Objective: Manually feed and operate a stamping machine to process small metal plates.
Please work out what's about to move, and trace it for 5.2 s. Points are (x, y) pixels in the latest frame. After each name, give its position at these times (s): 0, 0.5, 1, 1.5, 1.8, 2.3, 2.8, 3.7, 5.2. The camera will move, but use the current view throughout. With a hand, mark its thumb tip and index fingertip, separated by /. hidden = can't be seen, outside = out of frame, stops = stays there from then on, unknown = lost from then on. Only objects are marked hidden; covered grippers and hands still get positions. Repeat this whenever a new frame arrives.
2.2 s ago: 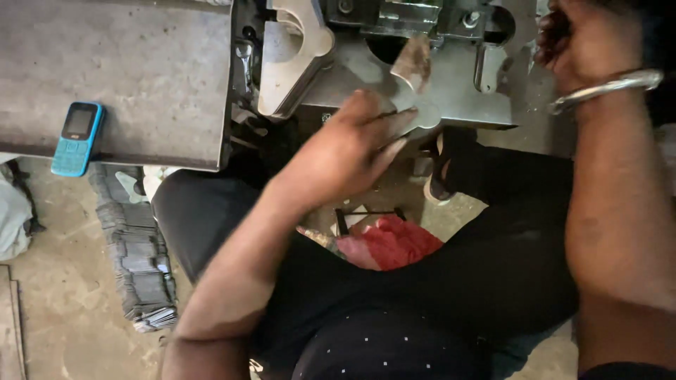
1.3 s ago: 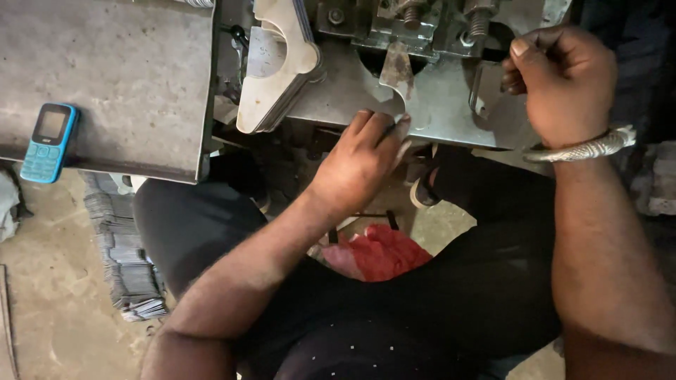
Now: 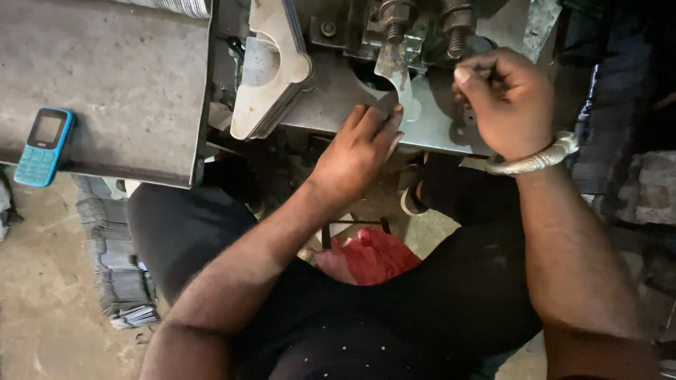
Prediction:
flat notched metal plate: (405, 97) (398, 95) (407, 110) (404, 101) (408, 103) (512, 90) (497, 56) (497, 56) hidden
flat notched metal plate: (293, 65) (293, 65) (293, 65) (298, 61) (341, 66) (398, 96) (401, 95) (400, 104) (506, 67)
flat notched metal plate: hidden hidden hidden hidden hidden (289, 62) (289, 62) (289, 62) (400, 92)
left hand: (397, 142)/(399, 109) (391, 144)/(397, 116) (298, 92)/(276, 62) (280, 103)/(271, 71) (318, 116)/(321, 78) (385, 149)/(392, 117) (395, 138)/(397, 109) (286, 104)/(262, 65) (392, 135)/(397, 106)
right hand: (461, 75)/(462, 74) (415, 134)/(396, 99) (403, 101)/(396, 112) (406, 81)/(395, 94) (410, 82)/(400, 90) (518, 78)/(513, 75) (507, 44)/(514, 35) (403, 97)/(391, 105) (516, 52)/(513, 52)

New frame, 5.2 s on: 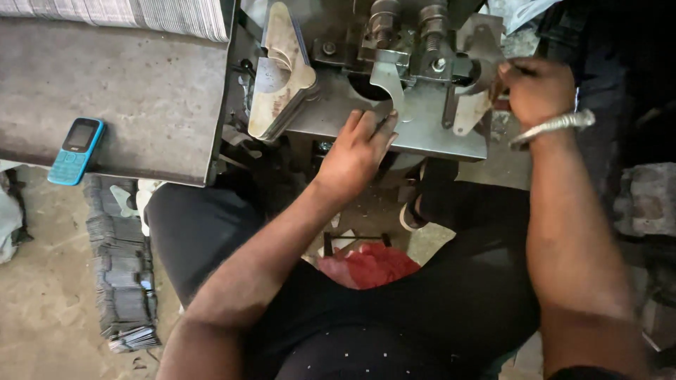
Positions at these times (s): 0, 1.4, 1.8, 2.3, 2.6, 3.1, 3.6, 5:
flat notched metal plate: (397, 100) (395, 107) (394, 109) (473, 106) (496, 69) (474, 60) (474, 60) hidden
flat notched metal plate: (300, 76) (300, 76) (301, 59) (391, 97) (399, 94) (393, 96) (383, 125) (507, 77)
flat notched metal plate: hidden hidden hidden (298, 70) (298, 70) (298, 70) (298, 70) (397, 95)
left hand: (391, 141)/(394, 114) (287, 108)/(277, 78) (294, 105)/(289, 78) (376, 142)/(385, 115) (388, 140)/(393, 110) (386, 139)/(389, 110) (338, 123)/(323, 89) (387, 139)/(390, 108)
right hand: (502, 66)/(500, 67) (399, 90)/(390, 102) (399, 90)/(390, 100) (480, 95)/(474, 94) (504, 56)/(507, 57) (477, 67)/(493, 48) (392, 139)/(387, 133) (517, 67)/(518, 61)

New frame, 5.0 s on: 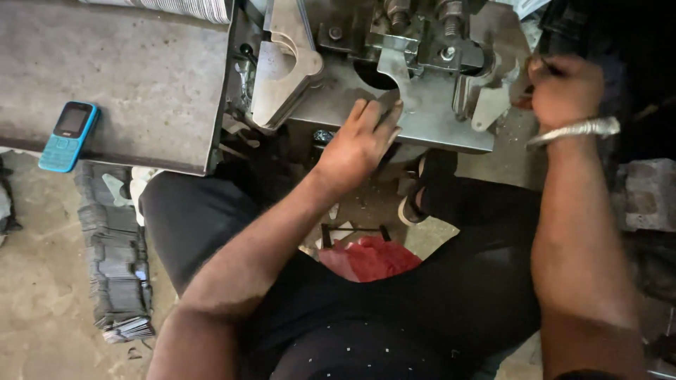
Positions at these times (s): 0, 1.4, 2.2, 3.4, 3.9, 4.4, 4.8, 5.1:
flat notched metal plate: (517, 74) (489, 55) (489, 55) hidden hidden hidden hidden hidden
flat notched metal plate: (405, 90) (381, 121) (397, 100) (492, 56) stops
flat notched metal plate: (306, 61) (306, 61) (331, 79) (401, 86) (395, 89) (402, 106) (383, 134) (401, 105)
left hand: (392, 135)/(397, 104) (350, 123)/(335, 84) (321, 123)/(322, 86) (388, 138)/(396, 104) (385, 141)/(390, 113) (298, 87)/(282, 56) (294, 94)/(285, 58) (290, 94)/(284, 59)
right hand: (527, 64)/(528, 58) (394, 143)/(389, 134) (406, 91)/(401, 93) (511, 59)/(512, 37) (395, 132)/(387, 90) (398, 96)/(388, 107) (380, 117)/(370, 128) (399, 96)/(390, 108)

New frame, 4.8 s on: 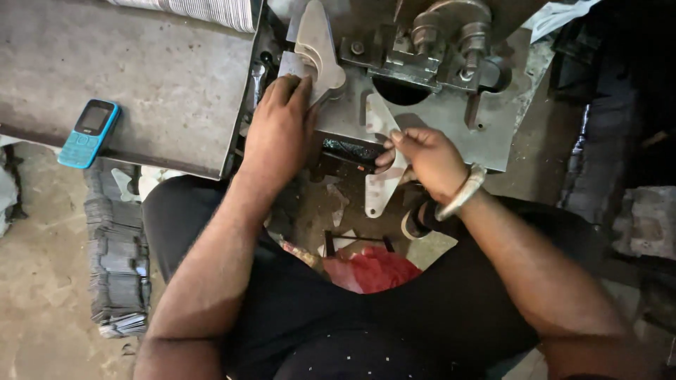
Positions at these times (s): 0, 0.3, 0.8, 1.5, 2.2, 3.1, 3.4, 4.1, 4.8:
flat notched metal plate: (398, 153) (417, 125) (417, 118) (413, 115) (522, 97) (511, 85) (511, 85) hidden hidden
flat notched metal plate: (328, 76) (328, 76) (328, 76) (387, 108) (412, 104) (416, 94) (402, 128) (428, 105) (493, 75)
left hand: (312, 110)/(305, 75) (309, 110)/(305, 76) (309, 111)/(304, 76) (360, 152)/(368, 122) (403, 155)/(411, 126) (402, 159)/(408, 135) (358, 132)/(351, 105) (302, 108)/(307, 79) (340, 80)/(337, 71)
right hand: (395, 136)/(384, 145) (415, 116)/(404, 126) (418, 98)/(409, 107) (418, 96)/(409, 105) (533, 86)/(532, 84) (418, 146)/(406, 112) (405, 152)/(404, 147) (417, 101)/(410, 101) (433, 149)/(431, 152)

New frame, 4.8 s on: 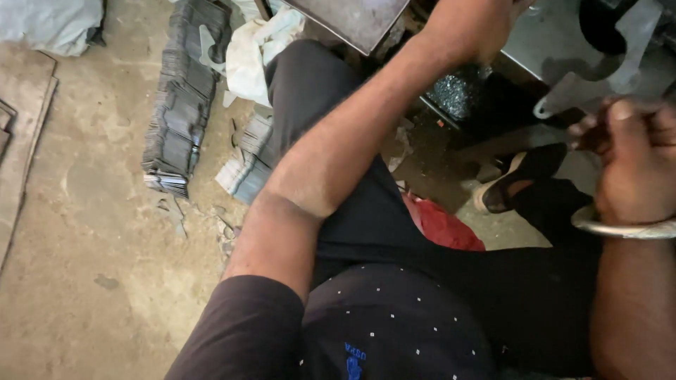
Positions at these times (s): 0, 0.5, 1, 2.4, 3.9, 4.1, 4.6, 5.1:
flat notched metal plate: (495, 0) (495, 0) (495, 0) (495, 0) (609, 70) (603, 70) (614, 64) (588, 113)
left hand: (524, 12)/(523, 0) (529, 8)/(520, 8) (521, 25)/(521, 3) (518, 19)/outside (587, 110)/(618, 79) (580, 111)/(615, 78) (581, 109)/(611, 80) (589, 91)/(597, 50)
right hand: (616, 112)/(605, 117) (431, 190)/(426, 186) (485, 138)/(471, 142) outside outside outside (629, 92)/(635, 69) (599, 115)/(601, 95)

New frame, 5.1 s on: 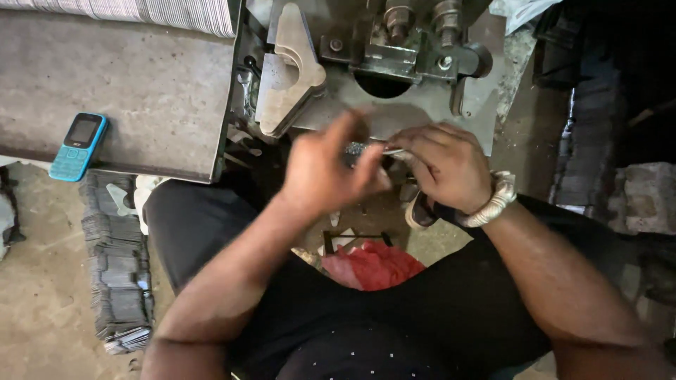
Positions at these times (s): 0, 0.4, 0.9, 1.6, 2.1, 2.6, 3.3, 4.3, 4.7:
flat notched metal plate: (399, 151) (409, 110) (408, 112) (511, 87) (501, 63) (501, 63) (501, 63) hidden hidden
flat notched metal plate: (309, 74) (309, 74) (336, 81) (412, 105) (412, 102) (388, 126) (403, 110) (510, 79) (499, 69)
flat notched metal plate: hidden hidden hidden (313, 75) (313, 75) (313, 75) (313, 75) (409, 100) (411, 101)
left hand: (377, 146)/(367, 112) (305, 114)/(293, 81) (328, 119)/(328, 85) (399, 146)/(404, 114) (398, 144)/(404, 112) (378, 148)/(375, 112) (296, 105)/(297, 79) (394, 141)/(403, 109) (398, 141)/(408, 108)
right hand: (404, 153)/(395, 138) (409, 97)/(402, 107) (409, 96)/(403, 105) (521, 65)/(521, 66) (505, 66)/(514, 56) (402, 147)/(391, 125) (404, 91)/(395, 102) (521, 63)/(518, 65) (513, 56)/(527, 42)

